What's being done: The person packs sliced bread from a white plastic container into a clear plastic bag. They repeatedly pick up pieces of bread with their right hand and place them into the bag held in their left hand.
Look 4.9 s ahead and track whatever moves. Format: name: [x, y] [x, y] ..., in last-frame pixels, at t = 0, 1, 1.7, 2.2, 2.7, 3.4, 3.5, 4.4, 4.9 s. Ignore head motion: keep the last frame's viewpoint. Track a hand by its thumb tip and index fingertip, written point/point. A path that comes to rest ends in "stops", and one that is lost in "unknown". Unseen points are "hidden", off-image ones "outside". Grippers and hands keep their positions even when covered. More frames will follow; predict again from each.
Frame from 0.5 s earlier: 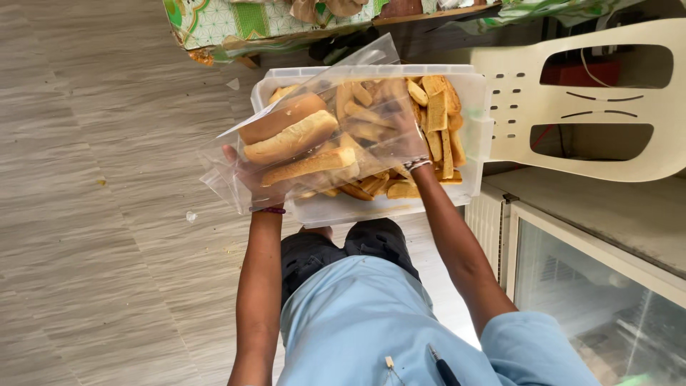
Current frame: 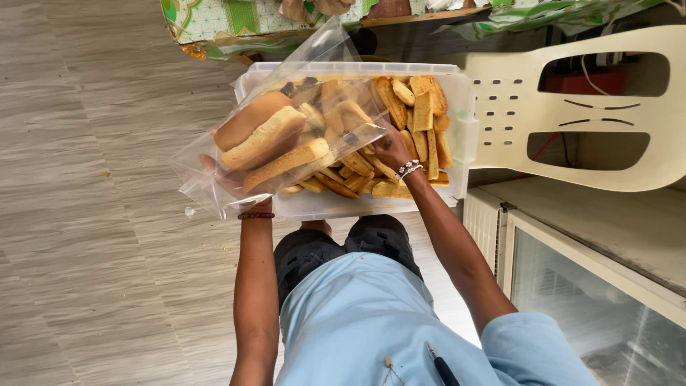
clear plastic bag: [284, 129] [285, 126] [270, 122] [265, 128] [273, 128] [334, 162] [340, 165] [352, 197] [312, 141]
bunch of narrow bread slices: hidden hidden [358, 101] [342, 106] [365, 146] [334, 175] [325, 179] [293, 218] [263, 163]
left hand: [202, 160]/[235, 126] [197, 161]/[235, 120] [185, 165]/[225, 120] [180, 165]/[217, 120] [194, 161]/[232, 123] [236, 151]/[272, 132] [244, 149]/[282, 132] [255, 148]/[300, 134] [245, 140]/[281, 119]
right hand: [372, 140]/[370, 127] [373, 149]/[375, 128] [365, 129]/[365, 120] [346, 124]/[361, 94] [374, 161]/[376, 139] [380, 199]/[363, 167] [360, 207]/[341, 174] [345, 238]/[307, 207] [411, 140]/[433, 113]

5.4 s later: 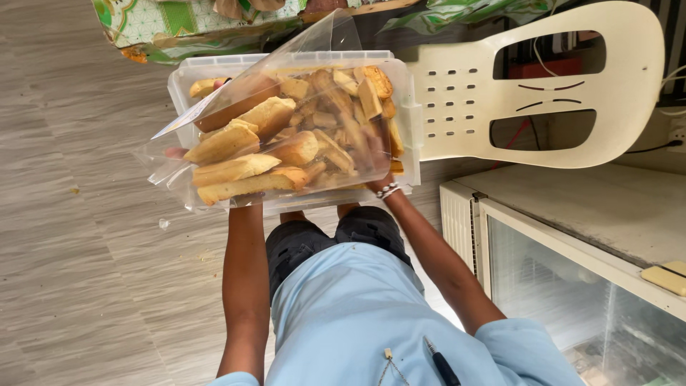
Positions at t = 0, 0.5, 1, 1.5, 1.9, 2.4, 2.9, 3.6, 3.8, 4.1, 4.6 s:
clear plastic bag: [273, 127] [259, 133] [249, 138] [238, 139] [232, 138] [235, 131] [241, 136] [275, 159] [277, 165] [281, 174] [298, 179]
bunch of narrow bread slices: [229, 157] [218, 166] [210, 170] [200, 173] [193, 171] [198, 164] [206, 164] [237, 179] [244, 181] [247, 186] [260, 183]
pair of pale bread sticks: hidden [334, 133] [357, 138] [343, 108] [343, 108] hidden hidden hidden hidden hidden hidden
bunch of wide toasted bread slices: hidden hidden hidden hidden hidden hidden [367, 113] [414, 156] [420, 158] [419, 160] [353, 165]
left hand: [210, 144]/[241, 121] [199, 154]/[229, 129] [194, 156]/[222, 130] [184, 159]/[209, 129] [183, 160]/[204, 130] [180, 166]/[193, 134] [140, 176]/[177, 130] [167, 171]/[205, 127] [171, 171]/[208, 128] [175, 171]/[215, 129] [183, 170]/[235, 128]
right hand: [355, 151]/[362, 137] [337, 157]/[346, 146] [367, 164]/[368, 144] [355, 128]/[365, 88] [355, 123]/[374, 94] [322, 156]/[330, 123] [377, 133]/[377, 110] [436, 150]/[415, 135] [442, 150]/[419, 136] [442, 155]/[420, 138] [395, 167]/[372, 145]

